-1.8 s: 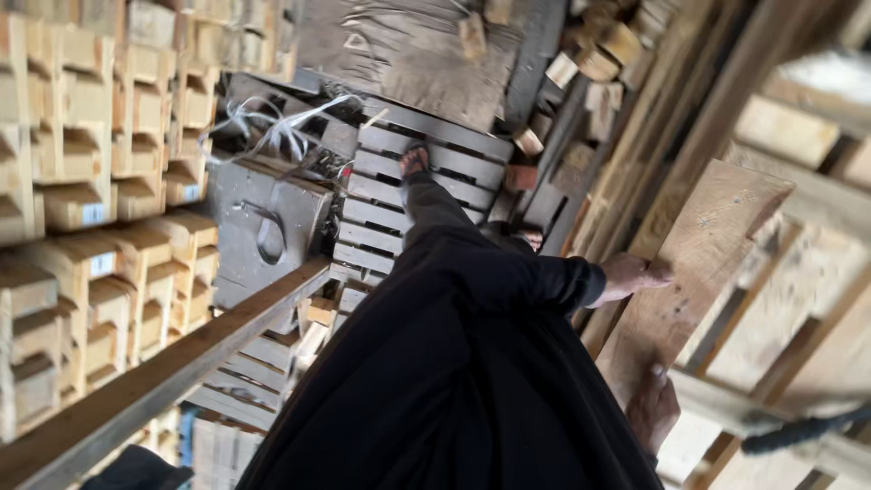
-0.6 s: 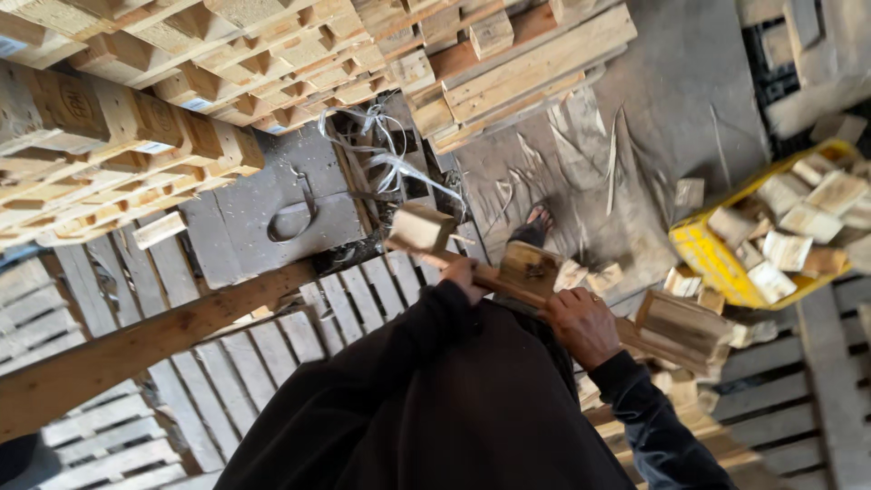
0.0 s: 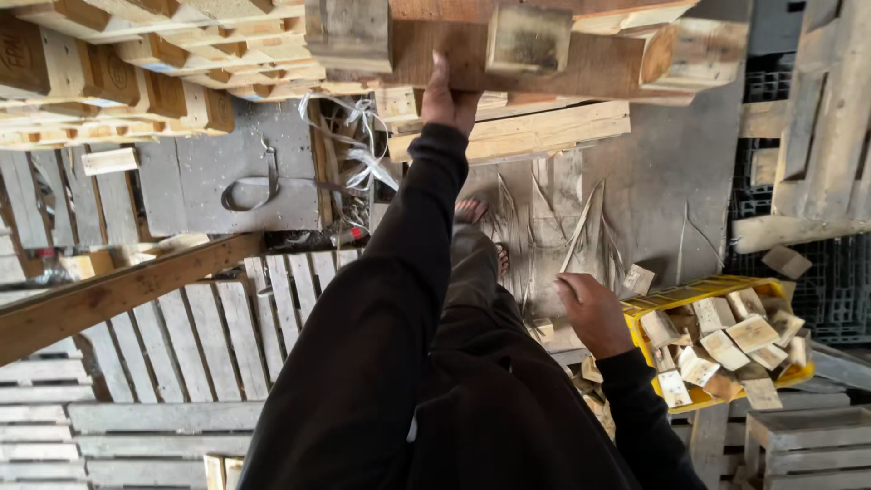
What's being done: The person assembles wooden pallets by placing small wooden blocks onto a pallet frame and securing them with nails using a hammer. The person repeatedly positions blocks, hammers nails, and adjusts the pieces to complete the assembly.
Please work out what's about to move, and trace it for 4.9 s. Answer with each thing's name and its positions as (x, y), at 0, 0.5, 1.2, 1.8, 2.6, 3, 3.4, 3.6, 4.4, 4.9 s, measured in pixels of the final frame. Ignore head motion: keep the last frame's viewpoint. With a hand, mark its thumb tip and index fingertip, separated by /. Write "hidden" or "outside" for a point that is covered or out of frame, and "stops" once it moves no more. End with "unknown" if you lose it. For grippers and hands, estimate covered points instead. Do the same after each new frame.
wooden plank with three attached blocks: (517, 54) (513, 17) (510, 6) (500, 2) (485, 10) (462, 21) stops
left hand: (431, 47)/(450, 33) (423, 21)/(442, 21) (323, 34)/(313, 53) (324, 13)/(320, 21) (295, 20)/(292, 29) (402, 171)/(383, 170) (319, 348)/(303, 348) (226, 364)/(207, 362) (318, 50)/(308, 28) (369, 63)/(366, 39)
right hand: (559, 285)/(561, 276) (554, 252)/(554, 253) outside outside (624, 20)/(647, 12) (529, 209)/(526, 217) (553, 342)/(540, 333) (534, 365)/(535, 359) (391, 342)/(388, 339) (378, 340)/(371, 333)

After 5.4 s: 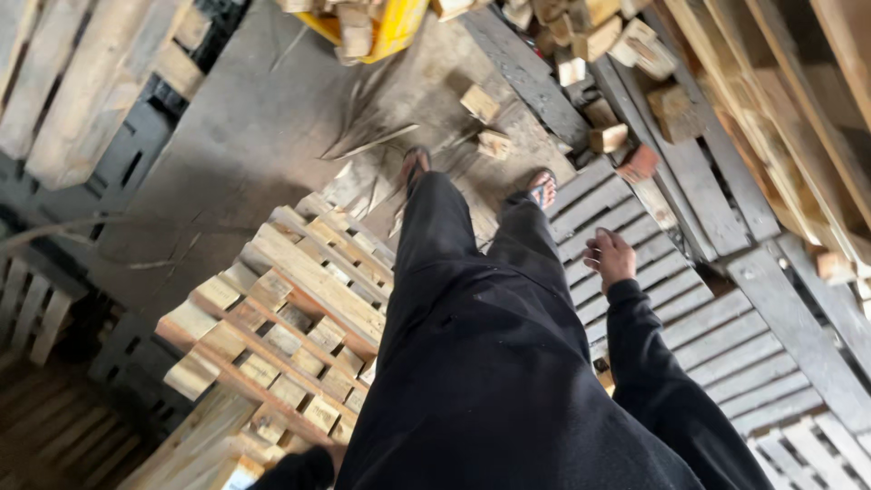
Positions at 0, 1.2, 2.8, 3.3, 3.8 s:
rough weathered wooden block: (494, 143) (486, 159) hidden hidden hidden
pale wooden block: (479, 103) (480, 129) hidden hidden hidden
left hand: (366, 474)/(362, 471) (460, 141)/(469, 121) (473, 184)/(469, 170) (460, 45)/outside outside
right hand: (597, 234)/(592, 232) (490, 152)/(495, 161) (488, 143)/(484, 140) (464, 99)/(461, 102) (466, 96)/(462, 97)

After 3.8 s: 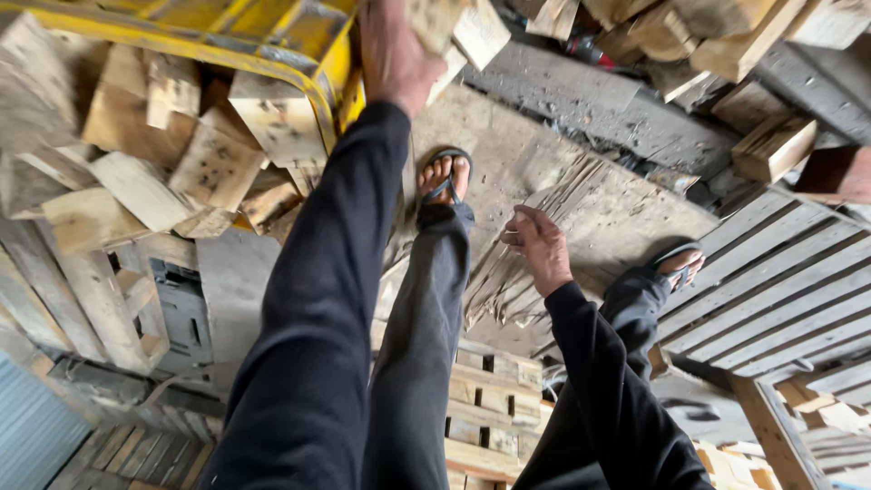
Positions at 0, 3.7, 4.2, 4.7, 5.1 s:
right hand: (517, 206)/(509, 197) outside outside outside unknown

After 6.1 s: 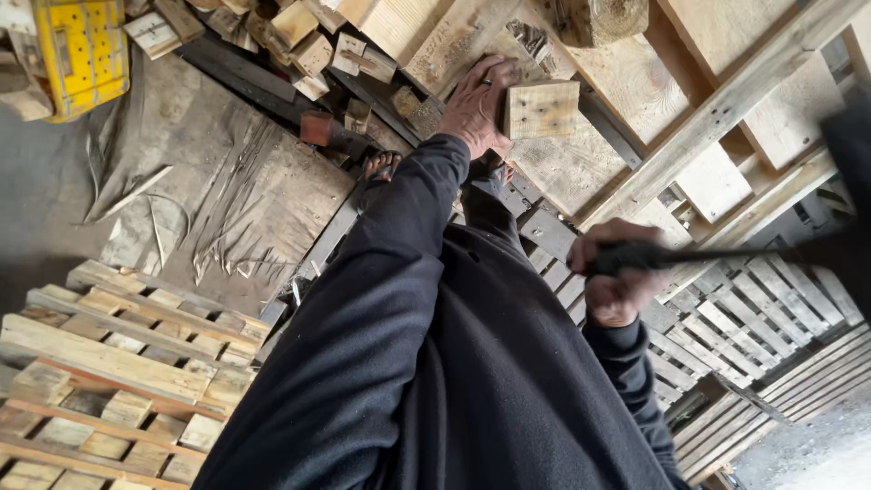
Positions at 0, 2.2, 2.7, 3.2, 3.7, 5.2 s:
claw hammer with black grip: (735, 255) (564, 211) (569, 205) (576, 191) (561, 210) (526, 225)
yellowish wooden block with nail marks: (542, 110) (653, 83) stops
rough weathered wooden block: (599, 19) hidden (499, 120) (515, 115) (500, 94) (452, 131)
right hand: (619, 253)/(607, 237) (550, 236)/(541, 250) (555, 237)/(543, 246) (560, 224)/(546, 236) (548, 237)/(539, 249) (529, 245)/(521, 262)

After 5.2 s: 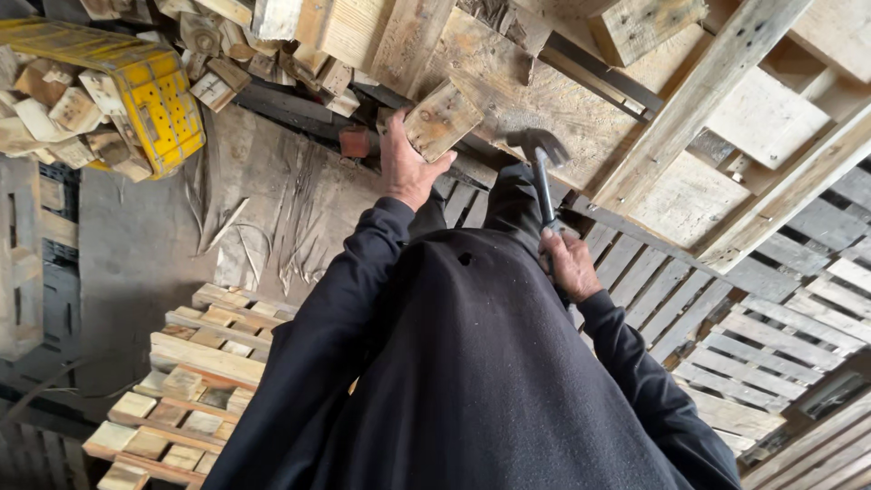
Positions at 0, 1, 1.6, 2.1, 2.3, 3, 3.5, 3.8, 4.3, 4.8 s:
claw hammer with black grip: (544, 201) (638, 166) (826, 311) (840, 287) (557, 126) (827, 149) (756, 155) (574, 129) (866, 187) (765, 140)
rough weathered wooden block: (442, 118) (477, 94) (493, 57) stops
left hand: (451, 156)/(408, 109) (489, 136)/(442, 83) (502, 108)/(458, 52) (504, 107)/(460, 50) (502, 94)/(465, 52) (500, 99)/(459, 43) (502, 99)/(459, 45) (506, 99)/(463, 44) (500, 100)/(450, 40) (498, 100)/(458, 43)
right hand: (548, 223)/(546, 243) (618, 202)/(618, 216) (697, 289)/(685, 214) (677, 265)/(652, 196) (559, 160)/(559, 174) (695, 204)/(668, 191) (638, 210)/(625, 192) (574, 182)/(572, 190) (716, 250)/(675, 180) (618, 212)/(606, 195)

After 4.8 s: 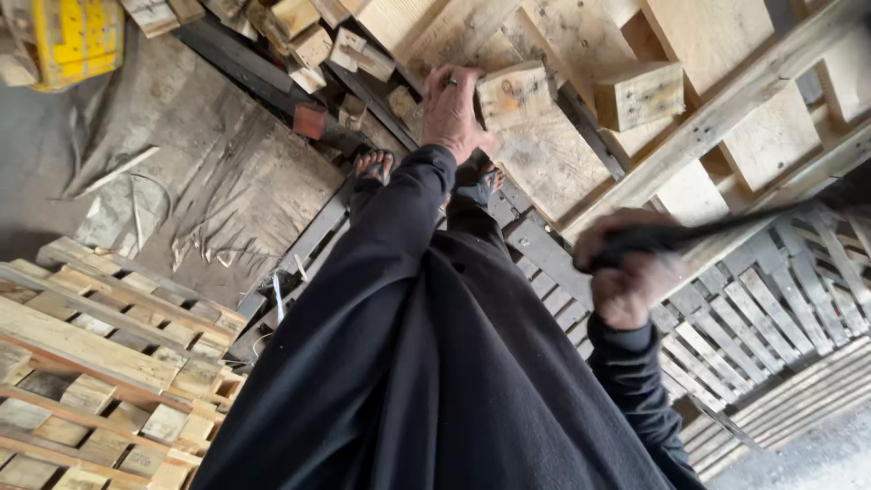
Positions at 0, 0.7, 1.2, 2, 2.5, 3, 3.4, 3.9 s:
claw hammer with black grip: (735, 225) (537, 179) (550, 182) (578, 217) (537, 224) (539, 227) (548, 218) (553, 199)
rough weathered wooden block: (514, 95) (518, 94) (522, 90) (683, 5) (676, 36) stops
pale wooden block: hidden hidden hidden hidden outside (547, 9) (500, 122) (506, 121)
left hand: (496, 135)/(478, 75) (505, 141)/(483, 72) (505, 130)/(485, 68) (608, 34)/outside outside (520, 12)/outside (489, 164)/(470, 104) (492, 160)/(473, 97)
right hand: (621, 253)/(603, 239) (550, 222)/(552, 223) (551, 225)/(551, 230) (564, 257)/(552, 259) (531, 246)/(519, 260) (532, 247)/(525, 261) (539, 249)/(528, 261) (549, 232)/(543, 245)

